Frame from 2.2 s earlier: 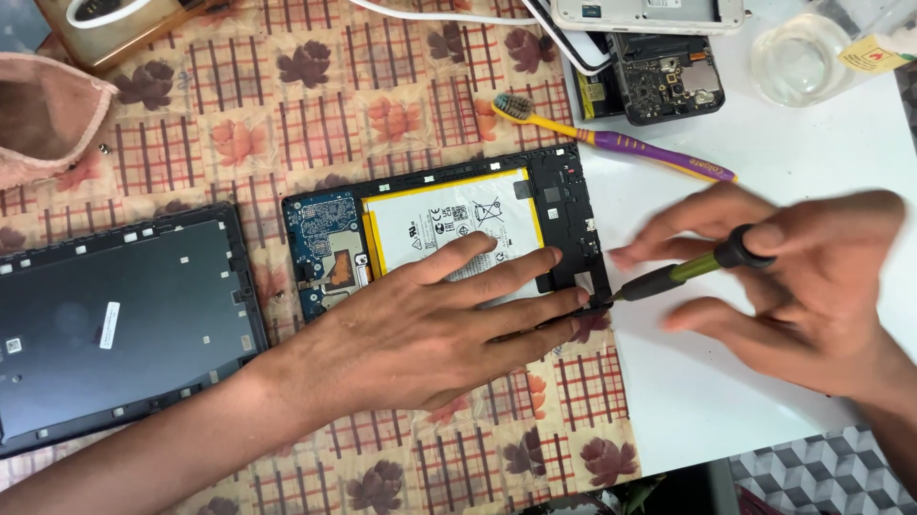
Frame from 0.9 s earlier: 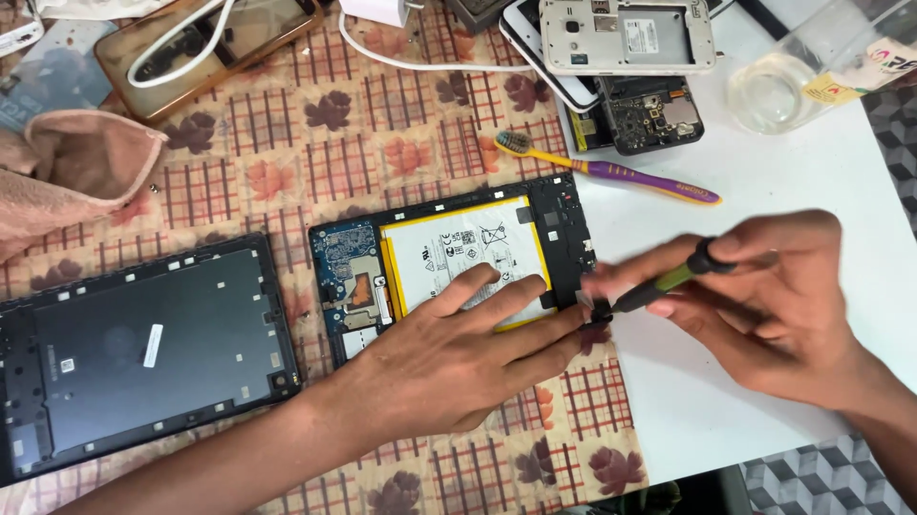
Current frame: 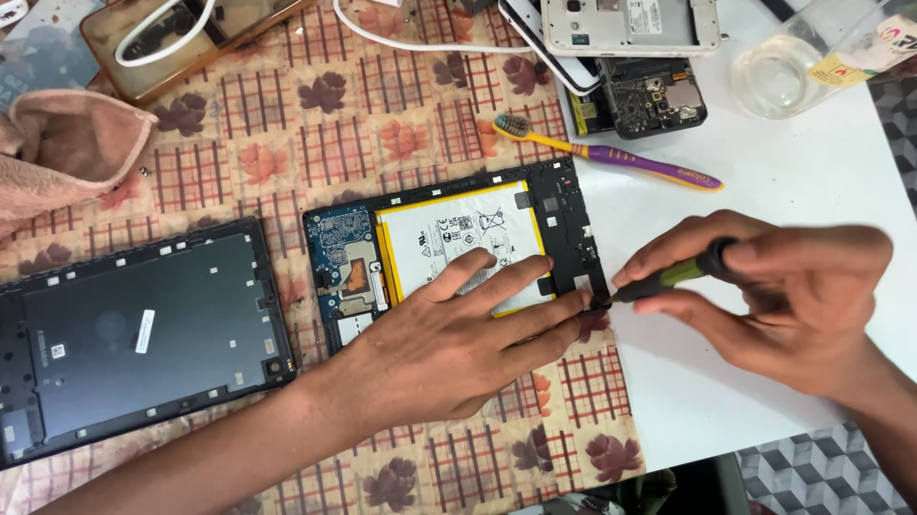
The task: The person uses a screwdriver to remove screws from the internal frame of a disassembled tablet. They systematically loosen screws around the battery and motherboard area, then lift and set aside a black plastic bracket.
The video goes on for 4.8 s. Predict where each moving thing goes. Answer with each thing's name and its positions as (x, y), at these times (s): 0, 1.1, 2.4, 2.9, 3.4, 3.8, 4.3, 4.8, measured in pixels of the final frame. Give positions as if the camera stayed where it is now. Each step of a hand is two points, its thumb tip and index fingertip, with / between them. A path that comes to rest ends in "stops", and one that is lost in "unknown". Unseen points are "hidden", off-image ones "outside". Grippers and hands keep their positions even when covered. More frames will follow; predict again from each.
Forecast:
green and black screwdriver: (671, 276) (692, 262) (709, 197) (721, 193) (705, 190) (690, 190) (666, 202) (681, 172)
left hand: (510, 357)/(577, 334) (509, 347)/(561, 321) (479, 252)/(503, 236) (486, 263)/(506, 243) (489, 273)/(509, 257) (504, 321)/(537, 281) (539, 385)/(566, 307) (531, 366)/(561, 309)
right hand: (656, 304)/(733, 238) (673, 297)/(736, 201) (678, 220)/(686, 183) (689, 215)/(706, 172) (675, 205)/(689, 170) (668, 212)/(703, 145) (672, 227)/(715, 154) (660, 212)/(736, 127)

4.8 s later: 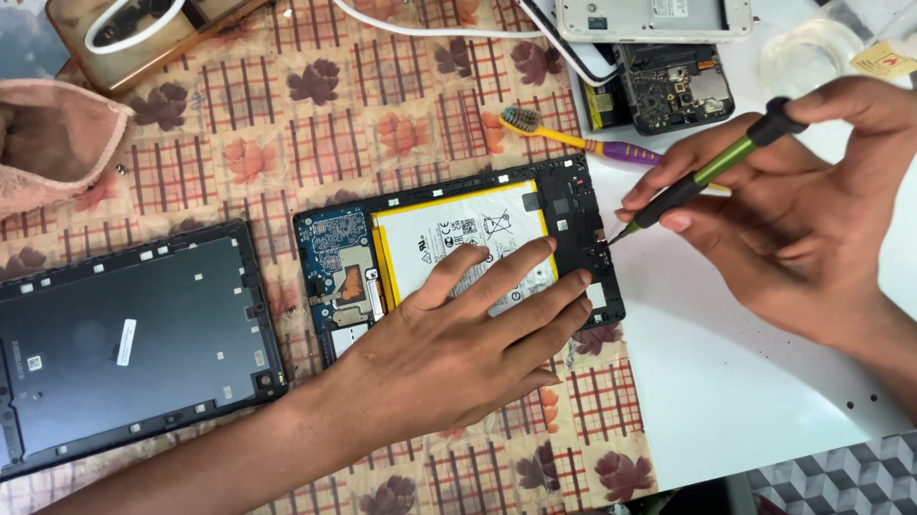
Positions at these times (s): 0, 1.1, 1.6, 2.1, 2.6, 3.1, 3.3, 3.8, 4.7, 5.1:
green and black screwdriver: (706, 173) (679, 210) (685, 195) (686, 200) (680, 212) (683, 201) (693, 191) (688, 199) (704, 201) (685, 222)
left hand: (536, 374)/(570, 315) (507, 356)/(567, 319) (530, 371)/(576, 301) (533, 371)/(575, 302) (534, 375)/(578, 303) (534, 373)/(578, 303) (535, 372)/(576, 303) (542, 385)/(579, 301) (543, 383)/(573, 307) (554, 337)/(548, 274)
right hand: (679, 214)/(774, 126) (662, 241)/(752, 174) (680, 238)/(758, 161) (664, 233)/(764, 149) (671, 247)/(748, 190) (671, 229)/(749, 169) (671, 227)/(747, 147) (660, 252)/(756, 158) (675, 246)/(796, 161) (670, 245)/(795, 153)

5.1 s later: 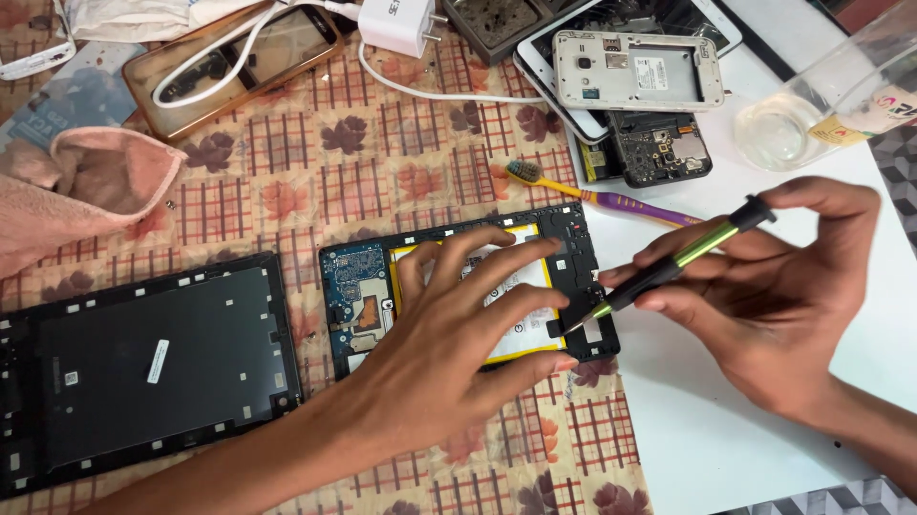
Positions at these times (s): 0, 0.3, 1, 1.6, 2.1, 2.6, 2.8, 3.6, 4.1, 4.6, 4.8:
green and black screwdriver: (673, 265) (662, 269) (671, 254) (693, 232) (701, 228) (705, 216) (700, 215) (647, 212) (676, 208) (669, 229) (662, 258)
left hand: (555, 370)/(550, 310) (538, 351)/(537, 339) (527, 327)/(528, 316) (499, 291)/(522, 274) (489, 325)/(539, 299) (497, 326)/(529, 279) (507, 328)/(537, 278) (518, 371)/(564, 331) (546, 401)/(571, 318) (550, 397)/(572, 319) (549, 394)/(571, 317)
right hand: (661, 286)/(766, 207) (648, 292)/(745, 218) (655, 270)/(756, 204) (680, 249)/(782, 177) (688, 246)/(800, 182) (692, 233)/(796, 168) (686, 234)/(788, 164) (638, 252)/(705, 169) (664, 231)/(742, 161) (664, 265)/(728, 203) (631, 283)/(721, 227)

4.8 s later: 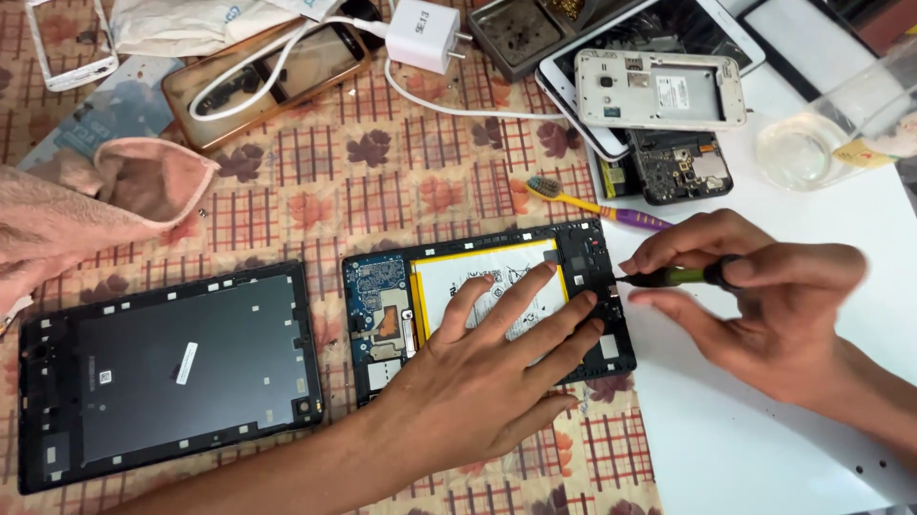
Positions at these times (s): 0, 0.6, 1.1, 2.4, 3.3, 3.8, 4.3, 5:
green and black screwdriver: (679, 276) (693, 223) (688, 232) (692, 233) (653, 265) (717, 205) (711, 203) (706, 197)
left hand: (562, 407)/(586, 331) (563, 410)/(583, 336) (562, 411)/(583, 337) (564, 412)/(583, 338) (556, 357)/(547, 333) (534, 327)/(536, 320) (522, 315)/(536, 307) (522, 317)/(535, 312)
right hand: (647, 299)/(741, 248) (684, 252)/(748, 186) (671, 267)/(753, 189) (686, 265)/(771, 196) (648, 285)/(727, 211) (700, 226)/(808, 151) (693, 225)/(799, 163) (687, 226)/(791, 166)

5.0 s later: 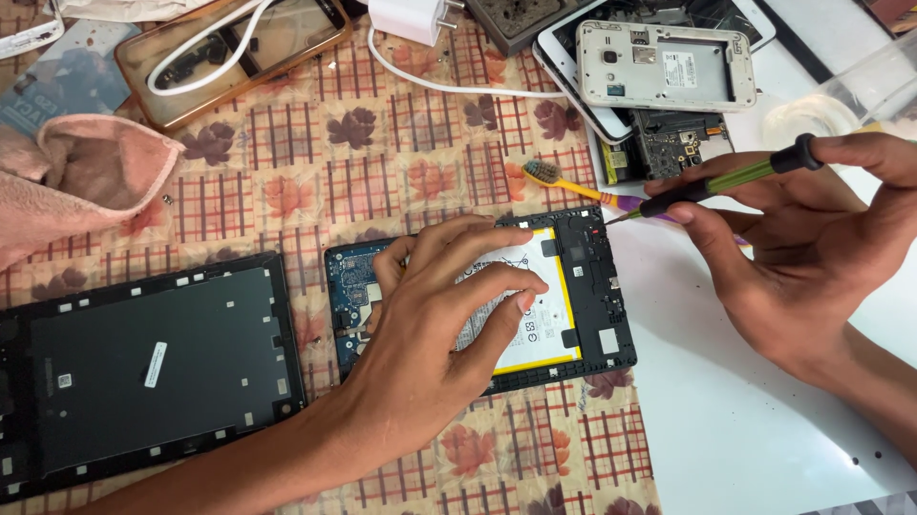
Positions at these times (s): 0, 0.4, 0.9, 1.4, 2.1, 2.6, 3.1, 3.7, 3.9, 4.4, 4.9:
green and black screwdriver: (714, 185) (678, 166) (680, 159) (683, 171) (683, 174) (675, 184) (691, 173) (683, 186) (683, 185) (686, 185) (681, 194)
left hand: (516, 310)/(530, 304) (516, 309)/(530, 298) (576, 396)/(590, 297) (574, 415)/(578, 299) (577, 415)/(577, 301) (577, 413)/(579, 301) (576, 414)/(579, 303) (572, 412)/(578, 302) (571, 412)/(573, 304) (586, 387)/(577, 283) (583, 362)/(569, 292)
right hand: (690, 214)/(810, 152) (668, 198)/(750, 124) (665, 187)/(752, 115) (658, 200)/(759, 119) (654, 209)/(757, 125) (677, 213)/(749, 157) (666, 208)/(769, 135) (652, 236)/(753, 170) (671, 218)/(764, 160) (665, 223)/(767, 159) (653, 226)/(758, 161)

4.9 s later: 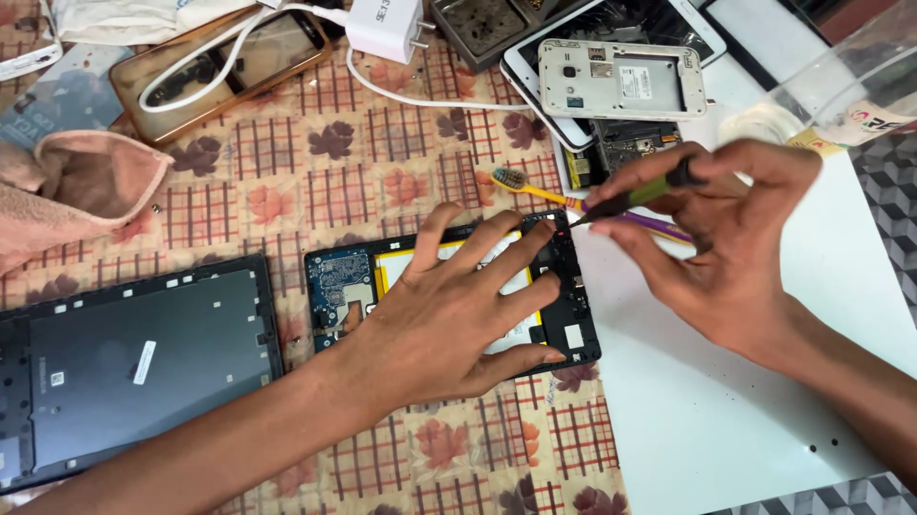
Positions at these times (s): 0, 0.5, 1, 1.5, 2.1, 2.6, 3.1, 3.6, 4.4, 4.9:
green and black screwdriver: (636, 196) (639, 177) (647, 175) (652, 197) (649, 184) (631, 192) (624, 188) (577, 162) (579, 164) (580, 193)
left hand: (556, 358)/(542, 293) (561, 358)/(552, 266) (558, 334)/(547, 250) (562, 313)/(538, 236) (426, 254)/(483, 245) (412, 264)/(456, 245) (402, 278)/(452, 254) (401, 278)/(434, 278) (533, 328)/(526, 247) (547, 336)/(526, 255)
right hand: (615, 228)/(699, 164) (637, 203)/(707, 143) (639, 203)/(720, 142) (643, 220)/(731, 150) (634, 205)/(733, 154) (613, 211)/(702, 170) (613, 212)/(696, 175) (578, 188)/(629, 123) (582, 194)/(633, 126) (564, 205)/(637, 147)

